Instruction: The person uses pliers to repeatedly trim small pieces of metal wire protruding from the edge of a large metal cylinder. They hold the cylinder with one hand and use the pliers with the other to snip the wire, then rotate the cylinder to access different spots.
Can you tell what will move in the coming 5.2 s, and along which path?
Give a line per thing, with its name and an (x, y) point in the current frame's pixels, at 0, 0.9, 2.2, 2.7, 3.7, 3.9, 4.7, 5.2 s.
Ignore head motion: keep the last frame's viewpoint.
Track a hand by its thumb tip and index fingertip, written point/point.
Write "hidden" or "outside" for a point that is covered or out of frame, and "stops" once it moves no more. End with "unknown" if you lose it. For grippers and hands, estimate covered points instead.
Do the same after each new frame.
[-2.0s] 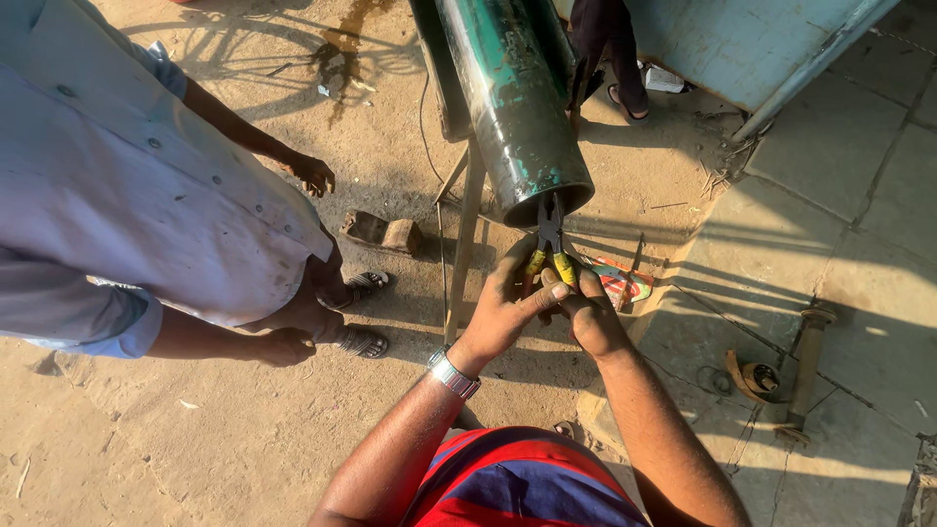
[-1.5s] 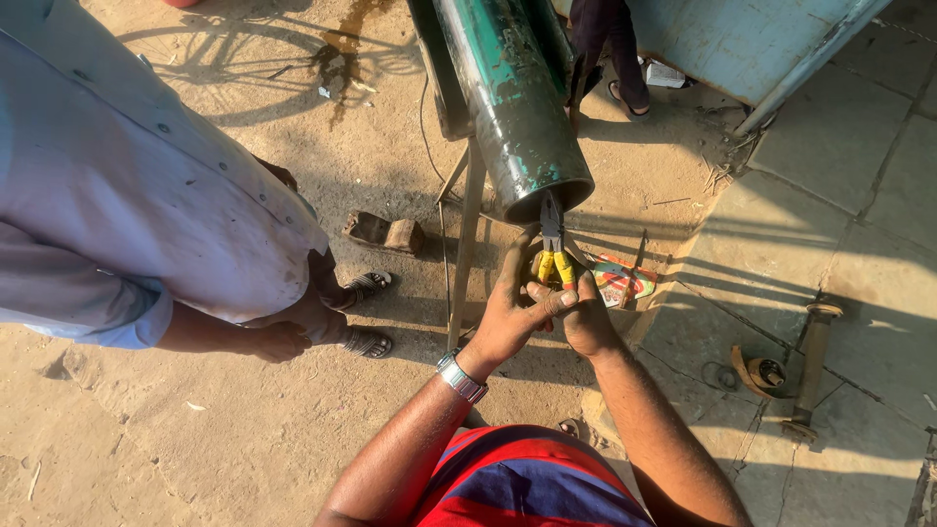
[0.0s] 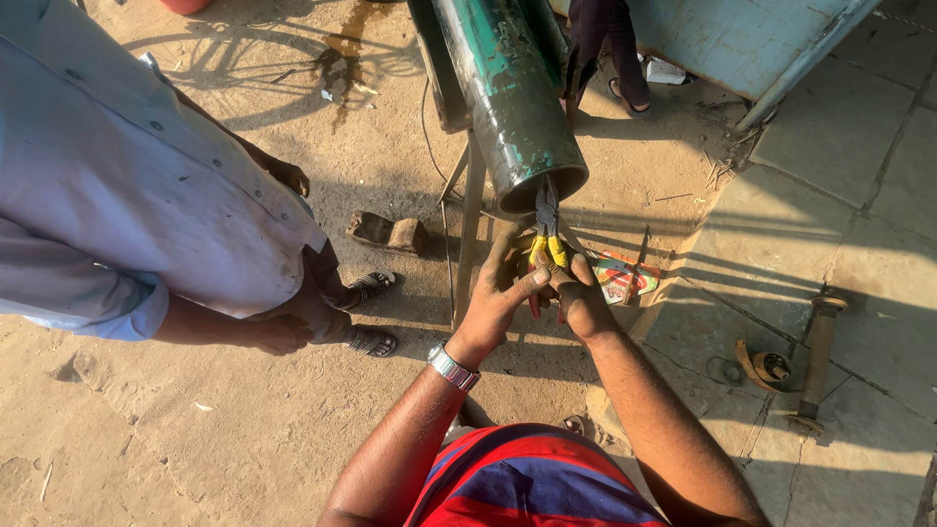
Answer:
yellow-handled pliers: (548, 231) (558, 228) (537, 316) (537, 319) (540, 288) (542, 283) (521, 256) (536, 249)
left hand: (544, 276)/(530, 224) (585, 241)/(565, 210) (513, 303)/(515, 279) (505, 301)/(503, 278) (470, 309)/(457, 284) (470, 309)/(433, 233) (518, 298)/(512, 250) (547, 262)/(548, 255)
right hand: (545, 256)/(537, 260) (542, 243)/(540, 252) (536, 347)/(521, 339) (528, 329)/(529, 282) (545, 305)/(545, 253) (536, 302)/(546, 251) (516, 281)/(505, 274) (524, 275)/(522, 278)

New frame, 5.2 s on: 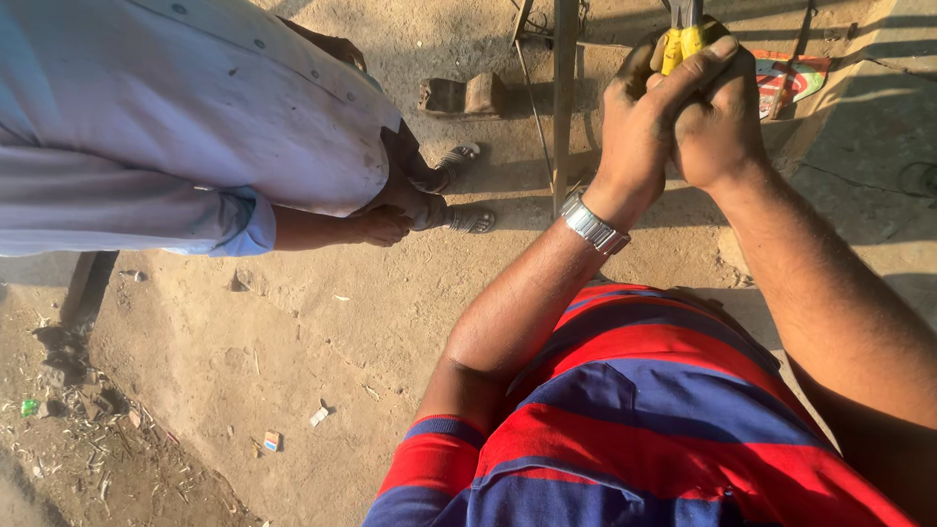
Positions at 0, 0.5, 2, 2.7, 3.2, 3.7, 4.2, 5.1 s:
yellow-handled pliers: (684, 35) hidden (652, 34) (666, 53) (687, 135) (719, 123) (700, 117) outside
short piece of metal wire: hidden hidden hidden hidden hidden (565, 135) (558, 95) hidden
left hand: (707, 48)/(703, 40) (711, 2)/(727, 15) (659, 60)/(655, 45) (707, 71)/(702, 49) (636, 114)/(638, 63) (596, 156)/(588, 112) (567, 102)/(554, 75) (638, 74)/(626, 23)
right hand: (664, 81)/(662, 86) (682, 66)/(671, 67) (664, 81)/(633, 95) (655, 96)/(655, 96) (691, 153)/(698, 104) (742, 151)/(731, 60) (686, 149)/(694, 123) (791, 14)/(806, 26)

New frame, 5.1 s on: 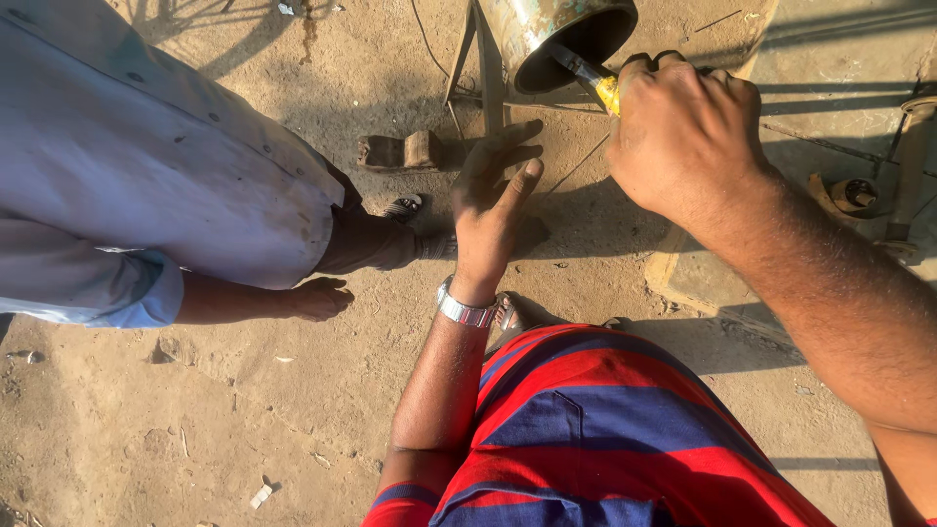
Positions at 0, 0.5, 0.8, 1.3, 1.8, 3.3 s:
yellow-handled pliers: (596, 82) (621, 80) (608, 104) (573, 108) (553, 121) (548, 102)
large green metal cylinder: (559, 32) (559, 32) (559, 32) (559, 32) outside outside
left hand: (537, 168)/(524, 127) (558, 131)/(555, 90) (585, 155)/(583, 110) (567, 151)/(558, 111) (537, 65)/(531, 14) outside
right hand: (645, 120)/(656, 129) (609, 115)/(622, 128) (602, 134)/(594, 135) (579, 126)/(567, 142) (558, 136)/(538, 149) (564, 159)/(576, 138)

